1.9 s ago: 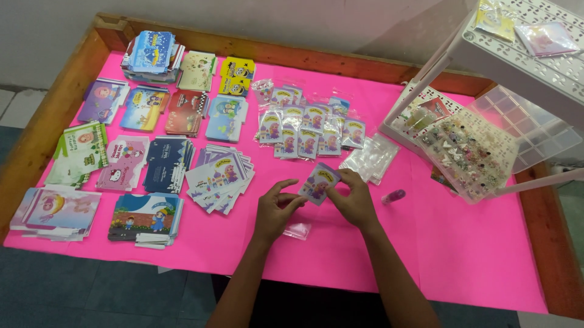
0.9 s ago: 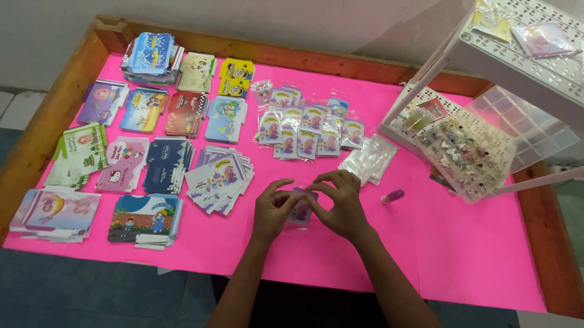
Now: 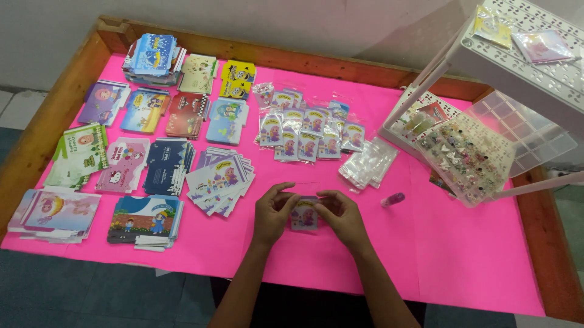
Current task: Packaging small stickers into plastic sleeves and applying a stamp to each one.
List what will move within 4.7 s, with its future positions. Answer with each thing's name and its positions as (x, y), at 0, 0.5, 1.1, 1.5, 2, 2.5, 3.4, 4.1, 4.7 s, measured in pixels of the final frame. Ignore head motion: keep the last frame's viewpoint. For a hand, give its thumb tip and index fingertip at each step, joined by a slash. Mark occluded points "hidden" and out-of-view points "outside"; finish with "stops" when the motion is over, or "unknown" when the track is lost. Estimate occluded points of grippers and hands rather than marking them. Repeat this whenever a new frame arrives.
small purple cartoon envelope: (305, 214) (315, 139) (305, 143) (330, 144) stops
clear plastic sleeve: (305, 210) (316, 137) (304, 141) (330, 143) stops
purple and white paper envelope blank: (217, 179) (217, 179) (217, 179) (217, 179) (210, 179) (210, 180) (307, 177) (304, 191) (304, 192)
left hand: (300, 198)/(296, 184) (280, 189)/(281, 180) (289, 191)/(295, 187) (272, 186)/(272, 178) (243, 183)/(233, 174) (242, 180)/(229, 173) (319, 214)/(318, 190) (296, 215)/(295, 210) (297, 212)/(297, 203)
right hand: (314, 208)/(315, 193) (328, 136)/(329, 134) (302, 140)/(302, 133) (308, 205)/(305, 195) (309, 206)/(307, 200) (310, 205)/(307, 200) (315, 194)/(311, 179) (310, 216)/(311, 213) (312, 213)/(312, 209)

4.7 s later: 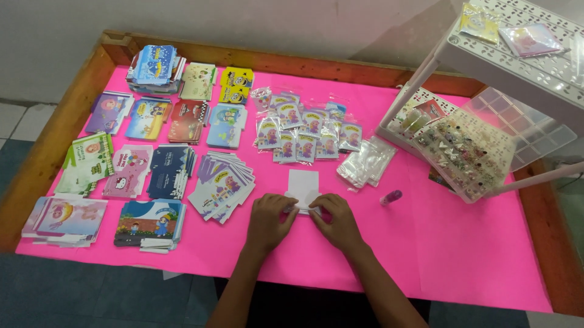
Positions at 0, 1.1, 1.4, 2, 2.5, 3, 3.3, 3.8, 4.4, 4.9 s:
left hand: (296, 212)/(296, 204) (289, 209)/(295, 204) (309, 230)/(310, 215) (298, 225)/(292, 215) (294, 221)/(285, 216) (309, 225)/(299, 218) (304, 224)/(299, 221) stops
right hand: (311, 212)/(311, 208) (311, 214)/(309, 209) (310, 213)/(310, 208) (314, 213)/(310, 207) (316, 214)/(311, 208) (317, 224)/(306, 213) (315, 223)/(310, 216) (312, 219)/(313, 218) stops

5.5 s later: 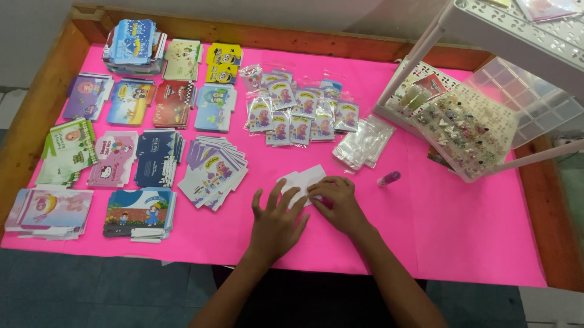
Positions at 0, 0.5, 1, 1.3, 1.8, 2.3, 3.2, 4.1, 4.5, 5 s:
left hand: (307, 213)/(303, 200) (305, 224)/(298, 207) (285, 224)/(285, 211) (293, 211)/(291, 205) (293, 209)/(289, 198) (297, 207)/(293, 197) (297, 202)/(296, 193) (293, 202)/(296, 194) (292, 202)/(296, 194) (296, 205)/(296, 199)
right hand: (312, 200)/(309, 197) (312, 200)/(310, 197) (312, 200)/(311, 198) (313, 201)/(309, 198) (313, 200)/(310, 197) (321, 188)/(324, 182) (305, 197)/(303, 191) (308, 197)/(307, 193) (311, 182)/(307, 173) (306, 190)/(304, 178)

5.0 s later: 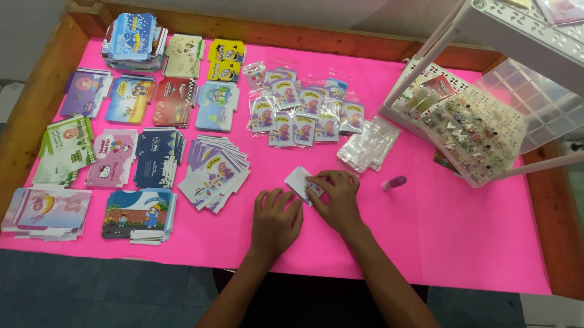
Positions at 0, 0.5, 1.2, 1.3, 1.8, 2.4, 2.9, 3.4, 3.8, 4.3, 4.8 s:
left hand: (299, 208)/(299, 202) (299, 208)/(300, 203) (302, 207)/(301, 196) (304, 207)/(301, 197) (302, 205)/(300, 196) (298, 191)/(303, 173) (307, 195)/(302, 170) (308, 198)/(302, 171) (308, 199)/(302, 170) (310, 201)/(299, 167) (307, 195)/(303, 175)
right hand: (309, 192)/(308, 180) (305, 192)/(308, 180) (306, 193)/(308, 181) (305, 193)/(308, 178) (307, 190)/(309, 175) (312, 190)/(308, 173) (312, 198)/(313, 178) (321, 204)/(318, 184) (320, 210)/(318, 184) (317, 215)/(321, 185) (317, 214)/(321, 183)

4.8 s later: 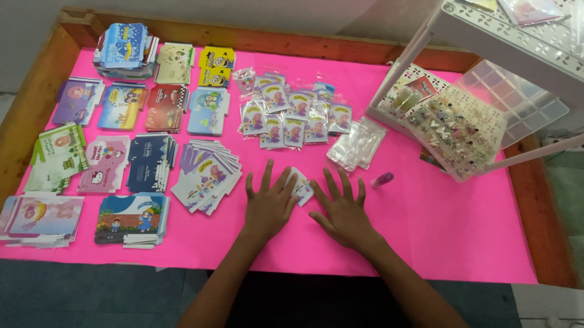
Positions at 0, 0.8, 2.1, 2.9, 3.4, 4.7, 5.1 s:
purple glue stick: (382, 180) (382, 180) (382, 180) (373, 185) (322, 178) (315, 184) (316, 189)
left hand: (299, 195)/(295, 176) (293, 190)/(299, 172) (293, 183)/(292, 168) (283, 186)/(286, 176) (280, 186)/(287, 175) (280, 188)/(286, 180) (288, 190)/(286, 178)
right hand: (309, 213)/(313, 183) (295, 212)/(300, 184) (311, 179)/(310, 179) (381, 189)/(375, 178) (315, 184)/(316, 181) (307, 190)/(312, 183) (306, 196)/(313, 190)

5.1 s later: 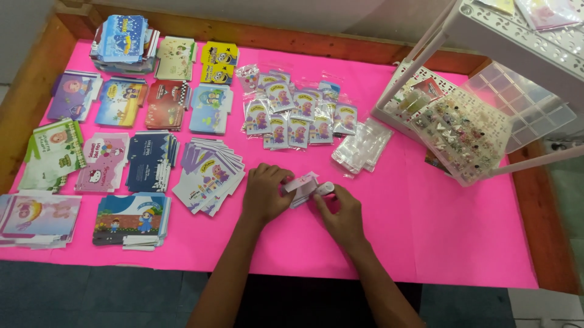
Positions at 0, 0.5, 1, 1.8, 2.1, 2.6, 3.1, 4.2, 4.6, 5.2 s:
purple and white paper envelope blank: (302, 190) (302, 191) (297, 178) (296, 177) (296, 177) (296, 178) (296, 178) (296, 179) (296, 179) (296, 185)
purple glue stick: (323, 190) (328, 191) (332, 188) (317, 175) (327, 187) (396, 183) (410, 183) (408, 178) stops
left hand: (294, 190)/(292, 178) (318, 220)/(317, 206) (303, 197)/(306, 188) (301, 196)/(306, 187) (301, 196)/(305, 188) (299, 198)/(306, 185) (301, 197)/(306, 193) (257, 165)/(253, 165) (249, 170)/(254, 166) (258, 179)/(259, 175)
right hand: (313, 196)/(319, 191) (320, 199)/(327, 193) (325, 195)/(328, 188) (312, 182)/(315, 171) (320, 194)/(323, 187) (389, 186)/(399, 178) (402, 187)/(407, 181) (398, 185)/(423, 171) (348, 181)/(353, 166) (314, 173)/(314, 169)

